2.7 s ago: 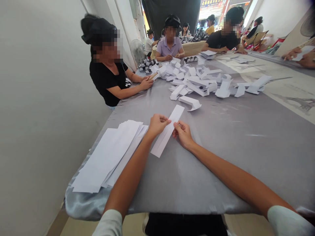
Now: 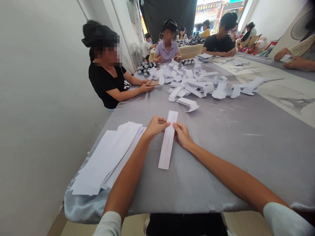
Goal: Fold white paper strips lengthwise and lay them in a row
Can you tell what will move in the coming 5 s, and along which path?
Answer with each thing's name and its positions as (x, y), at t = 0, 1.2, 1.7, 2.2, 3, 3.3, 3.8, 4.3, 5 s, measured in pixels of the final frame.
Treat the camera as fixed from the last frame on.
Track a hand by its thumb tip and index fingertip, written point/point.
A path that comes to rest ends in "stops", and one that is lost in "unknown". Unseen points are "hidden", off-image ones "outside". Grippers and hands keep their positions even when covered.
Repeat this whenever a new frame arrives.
folded white paper strip: (168, 139) (161, 150) (167, 139) (167, 121) (168, 117) (169, 114) (172, 113) (174, 109) (177, 101)
left hand: (176, 123)/(169, 124) (174, 123)/(172, 126) (164, 111)/(162, 113) (170, 126)/(168, 123) (169, 125)/(171, 121) (172, 125)/(171, 118) (173, 123)/(172, 120) (173, 124)/(171, 123) (173, 124)/(167, 120)
right hand: (173, 122)/(173, 129) (176, 122)/(174, 131) (167, 129)/(170, 134) (172, 124)/(174, 119) (170, 126)/(171, 119) (171, 125)/(170, 122) (173, 123)/(172, 120) (174, 123)/(172, 125) (173, 123)/(179, 122)

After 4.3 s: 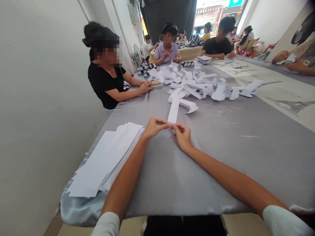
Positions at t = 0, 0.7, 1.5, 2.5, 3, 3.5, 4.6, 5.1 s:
folded white paper strip: (174, 110) (176, 103) (180, 105) (181, 104) (184, 104) (183, 103) (179, 102) (176, 100)
right hand: (173, 124)/(171, 127) (173, 125)/(179, 123) (175, 123)/(179, 123) (175, 123)/(175, 123) (173, 124)/(175, 127) (172, 124)/(172, 127) (174, 123)/(177, 121) (176, 122)/(179, 122)

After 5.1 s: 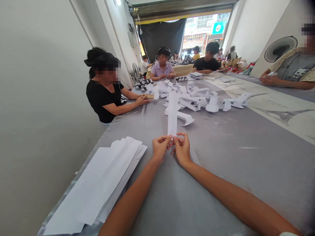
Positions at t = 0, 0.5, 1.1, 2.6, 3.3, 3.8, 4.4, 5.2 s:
folded white paper strip: (173, 114) (163, 121) (161, 119) (165, 116) (165, 116) (164, 116) (168, 119) (169, 118)
right hand: (174, 136)/(177, 135) (169, 139)/(171, 138) (171, 138)/(173, 141) stops

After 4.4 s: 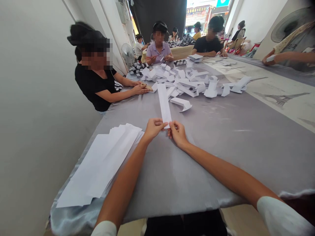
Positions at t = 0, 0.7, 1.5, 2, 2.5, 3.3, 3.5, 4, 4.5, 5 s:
folded white paper strip: (164, 105) (165, 103) (153, 104) (135, 119) (134, 123) stops
stack of white paper sheets: (104, 163) (104, 163) (104, 163) (104, 163) (104, 163) (117, 161) (118, 158) (130, 163) (141, 164) (137, 162)
left hand: (171, 123)/(168, 124) (171, 125)/(165, 126) (165, 121)/(160, 120) (164, 128)/(157, 115) (144, 150)/(138, 137) (121, 155)/(107, 146) (122, 154)/(107, 143) (134, 157)/(124, 147) (143, 158)/(138, 151) (131, 158)/(126, 150)
right hand: (169, 122)/(169, 127) (169, 121)/(169, 127) (166, 124)/(169, 123) (165, 128)/(167, 126) (163, 133)/(163, 131) stops

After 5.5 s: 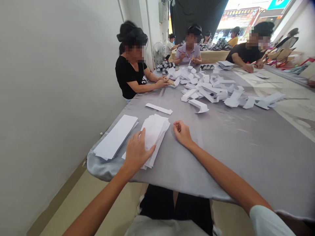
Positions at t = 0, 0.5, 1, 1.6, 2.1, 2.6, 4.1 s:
folded white paper strip: hidden (152, 140) (160, 126) (187, 104) (186, 109) (187, 110) (161, 101)
left hand: (153, 144)/(145, 129) (152, 140)/(149, 129) (153, 120)/(152, 120) (179, 101)/(179, 99) (184, 105)/(187, 104) (186, 104)/(184, 103) (155, 94)/(159, 94)
right hand: (175, 127)/(174, 125) (166, 128)/(167, 126) (175, 117)/(178, 112) (196, 102)/(194, 105) (196, 104)/(193, 108) (196, 104)/(195, 106) (179, 111)/(178, 110)

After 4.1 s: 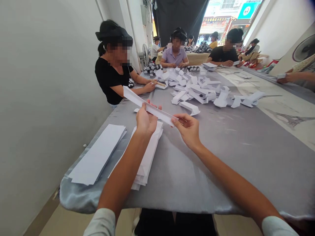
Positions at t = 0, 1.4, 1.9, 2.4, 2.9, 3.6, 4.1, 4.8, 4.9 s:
folded white paper strip: (151, 109) (172, 136) (176, 136) (168, 145) (178, 151) (173, 144) (172, 146) (193, 123) (199, 120)
left hand: (143, 100)/(148, 101) (191, 119)/(190, 116) (190, 118)/(189, 121) (184, 110)/(176, 107) (184, 112)/(177, 108) (186, 115)/(181, 107) (194, 121)/(190, 129) (194, 137)/(192, 139) (192, 140)/(191, 142)
right hand: (173, 119)/(172, 118) (191, 106)/(189, 101) (193, 106)/(192, 107) (185, 116)/(181, 110) (185, 112)/(188, 110) (187, 114)/(185, 114) (183, 116)/(185, 119) (211, 98)/(213, 101) (216, 98)/(218, 102)

